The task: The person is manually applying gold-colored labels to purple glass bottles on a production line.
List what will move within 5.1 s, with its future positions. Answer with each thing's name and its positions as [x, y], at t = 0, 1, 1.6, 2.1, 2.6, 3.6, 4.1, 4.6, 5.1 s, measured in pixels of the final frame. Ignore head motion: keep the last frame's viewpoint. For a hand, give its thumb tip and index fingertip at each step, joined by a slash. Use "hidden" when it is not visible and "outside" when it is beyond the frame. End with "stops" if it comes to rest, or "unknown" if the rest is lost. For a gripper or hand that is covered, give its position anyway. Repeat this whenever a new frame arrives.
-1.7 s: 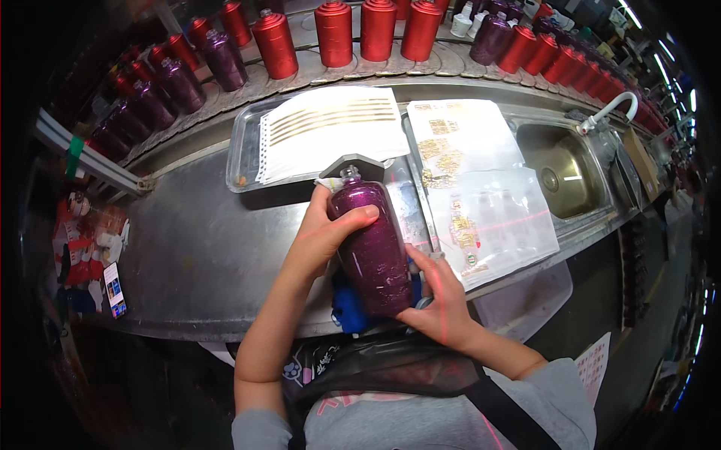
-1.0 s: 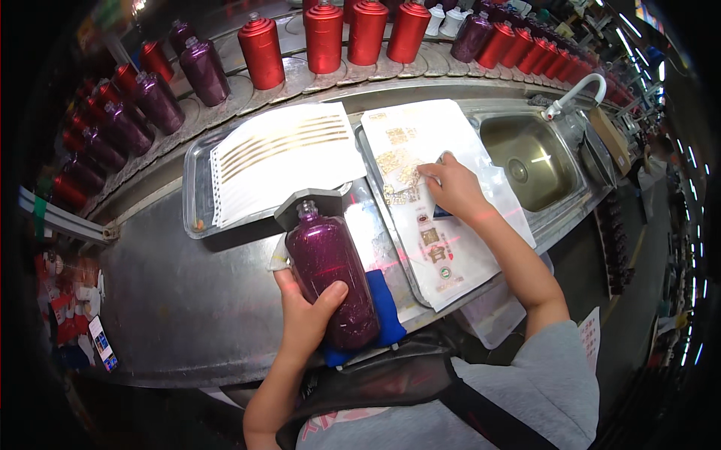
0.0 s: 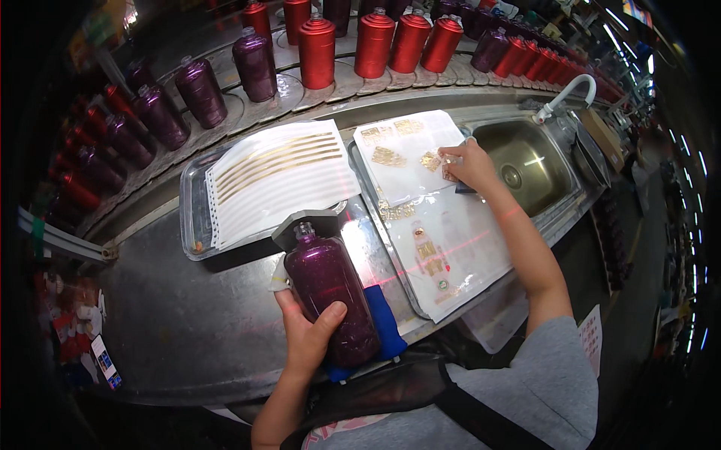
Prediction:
gold Chinese-character label: [448, 169] hidden [468, 177] [389, 305] [336, 294] [337, 288] stops
dark blue squeegee card: [464, 188] [512, 193] [495, 205] [462, 284] [398, 285] [388, 281] hidden hidden hidden
left hand: [342, 304]/[297, 265] [342, 299]/[302, 261] [320, 305]/[299, 253] [317, 305]/[306, 258] [314, 300]/[287, 247] unknown
right hand: [449, 167]/[445, 152] [501, 177]/[508, 178] [481, 165]/[484, 160] [419, 284]/[428, 276] [332, 270]/[344, 264] [330, 259]/[341, 250] [352, 292]/[332, 264] [352, 294]/[328, 265] [347, 292]/[329, 247]

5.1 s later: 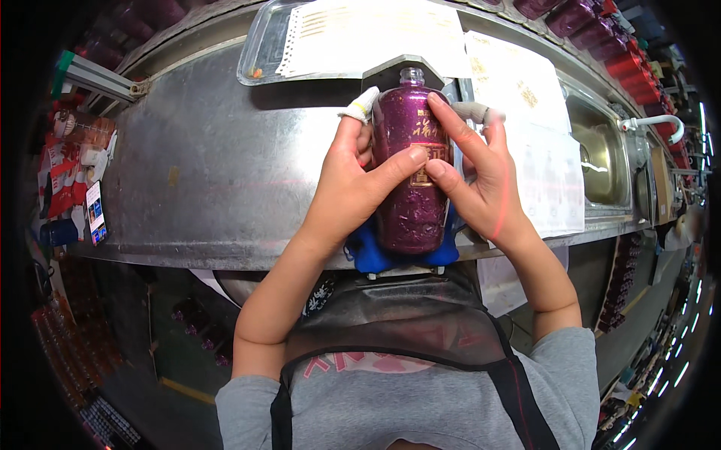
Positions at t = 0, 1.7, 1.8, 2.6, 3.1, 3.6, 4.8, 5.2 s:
left hand: [423, 151]/[380, 96] [399, 121]/[383, 96] [396, 118]/[381, 96] [399, 111]/[387, 96] [405, 149]/[371, 100] [397, 159]/[371, 113] [406, 149]/[375, 107] [405, 142]/[385, 114]
right hand: [431, 166]/[435, 103] [434, 121]/[444, 98] [435, 119]/[444, 97] [430, 115]/[436, 102] [433, 170]/[450, 118] [439, 176]/[450, 116] [427, 163]/[450, 117] [428, 148]/[447, 116]

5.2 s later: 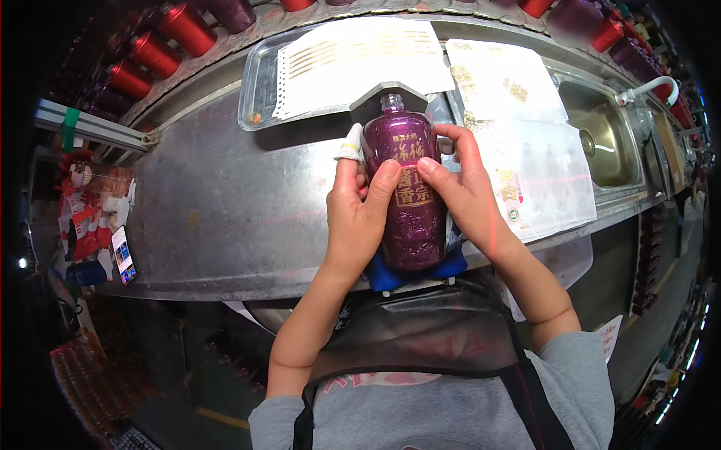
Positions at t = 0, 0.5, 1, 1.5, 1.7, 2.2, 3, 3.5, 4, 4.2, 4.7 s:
dark blue squeegee card: hidden hidden hidden hidden hidden hidden [466, 166] [443, 142] [438, 235] [435, 203] [450, 245]
left hand: [394, 166]/[375, 141] [395, 181]/[377, 148] [401, 198]/[360, 142] [389, 159]/[360, 123] [390, 150]/[366, 120] [384, 139]/[372, 121] [408, 218]/[353, 136] [407, 205]/[355, 132] [390, 160]/[367, 117] [384, 162]/[373, 121] [392, 245]/[406, 214]
right hand: [417, 169]/[435, 132] [421, 202]/[435, 139] [431, 195]/[440, 134] [417, 146]/[429, 115] [411, 140]/[421, 119] [414, 140]/[418, 123] [462, 162]/[464, 127] [435, 137]/[440, 118] [450, 242]/[445, 242] [449, 219]/[435, 204] [450, 250]/[445, 235]

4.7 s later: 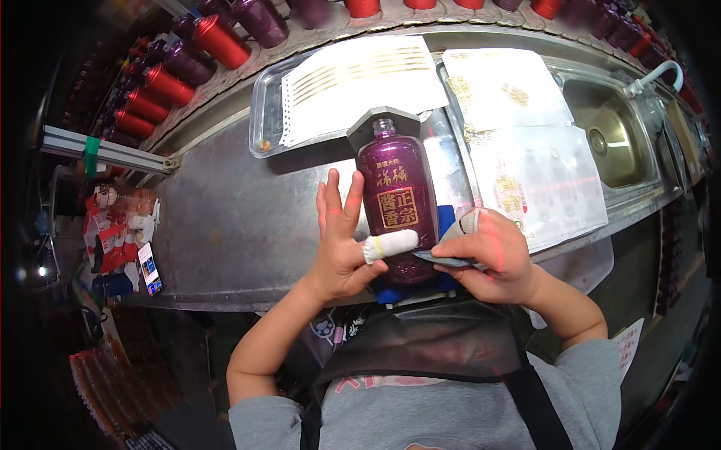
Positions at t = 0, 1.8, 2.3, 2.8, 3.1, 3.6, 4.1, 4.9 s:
purple glass bottle: [397, 205] [411, 201] [394, 201] [399, 206] [394, 205] stops
gold Chinese-character label: [395, 196] [412, 195] [389, 192] [372, 200] [371, 209] [364, 202] stops
dark blue squeegee card: [446, 260] [442, 249] [443, 214] [445, 85] [445, 72] [543, 94] [602, 135] [453, 69]
left hand: [392, 261]/[407, 230] [389, 225]/[366, 179] [436, 279]/[391, 196] [419, 295]/[367, 200] [402, 300]/[354, 196] [344, 276]/[310, 199] [330, 247]/[304, 189] [321, 248]/[296, 192]
right hand: [449, 265]/[439, 251] [441, 240]/[444, 237] [444, 223]/[443, 193] [419, 57]/[434, 65] [419, 52]/[427, 58] [534, 70]/[535, 73] [585, 103]/[589, 117] [425, 50]/[436, 52]

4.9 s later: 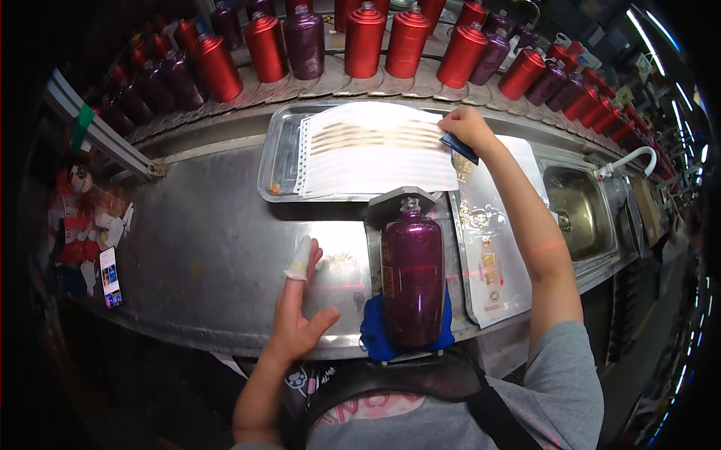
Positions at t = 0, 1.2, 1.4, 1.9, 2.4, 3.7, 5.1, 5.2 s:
dark blue squeegee card: [458, 147] [533, 303] [512, 319] [471, 369] [470, 367] [461, 365] [477, 369] [477, 365]
thin gold strip label: [377, 128] [480, 289] [466, 304] [425, 345] [423, 338] stops
left hand: [337, 309]/[307, 244] [435, 315]/[445, 292] [463, 344]/[471, 338] [407, 349]/[398, 316] [400, 336]/[376, 293] [402, 364]/[398, 341] [391, 357]/[387, 329] [391, 356]/[393, 331]
right hand: [438, 124]/[446, 128] [523, 265]/[519, 268] [522, 285]/[510, 272] [445, 345]/[450, 342] [445, 339]/[451, 336] [440, 334]/[448, 335] [455, 339]/[460, 337] [456, 333]/[461, 333]

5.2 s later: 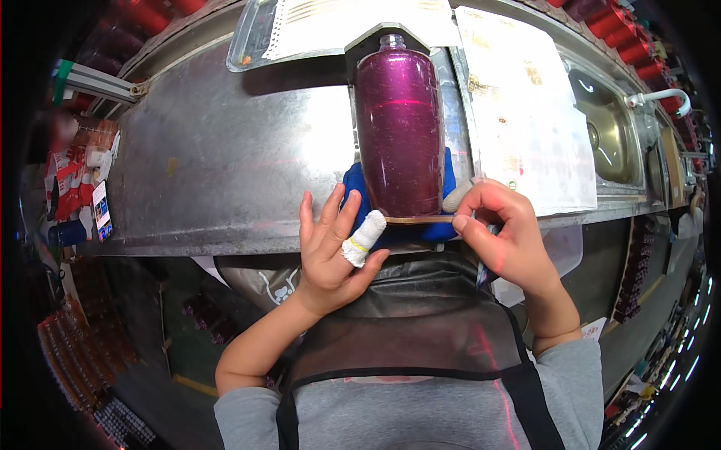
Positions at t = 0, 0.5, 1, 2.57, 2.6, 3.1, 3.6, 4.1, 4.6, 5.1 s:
dark blue squeegee card: [484, 270] [482, 262] [479, 264] [481, 251] [481, 251] [478, 257] [483, 253] [472, 257] [480, 255] [478, 254]
left hand: [379, 251]/[377, 213] [395, 245]/[415, 220] [398, 243]/[380, 190] [418, 233]/[430, 208] [422, 225]/[432, 199] [382, 248]/[369, 210] [389, 240]/[400, 215] [412, 225]/[399, 171] [383, 246]/[385, 217] [422, 221]/[424, 197]
right hand: [459, 221]/[465, 222] [455, 216]/[459, 216] [455, 220]/[458, 217] [451, 212]/[455, 212] [451, 210]/[455, 209] [454, 216]/[456, 215] [456, 211]/[459, 213] [448, 218]/[451, 215] [456, 211]/[459, 214] [449, 210]/[451, 209]

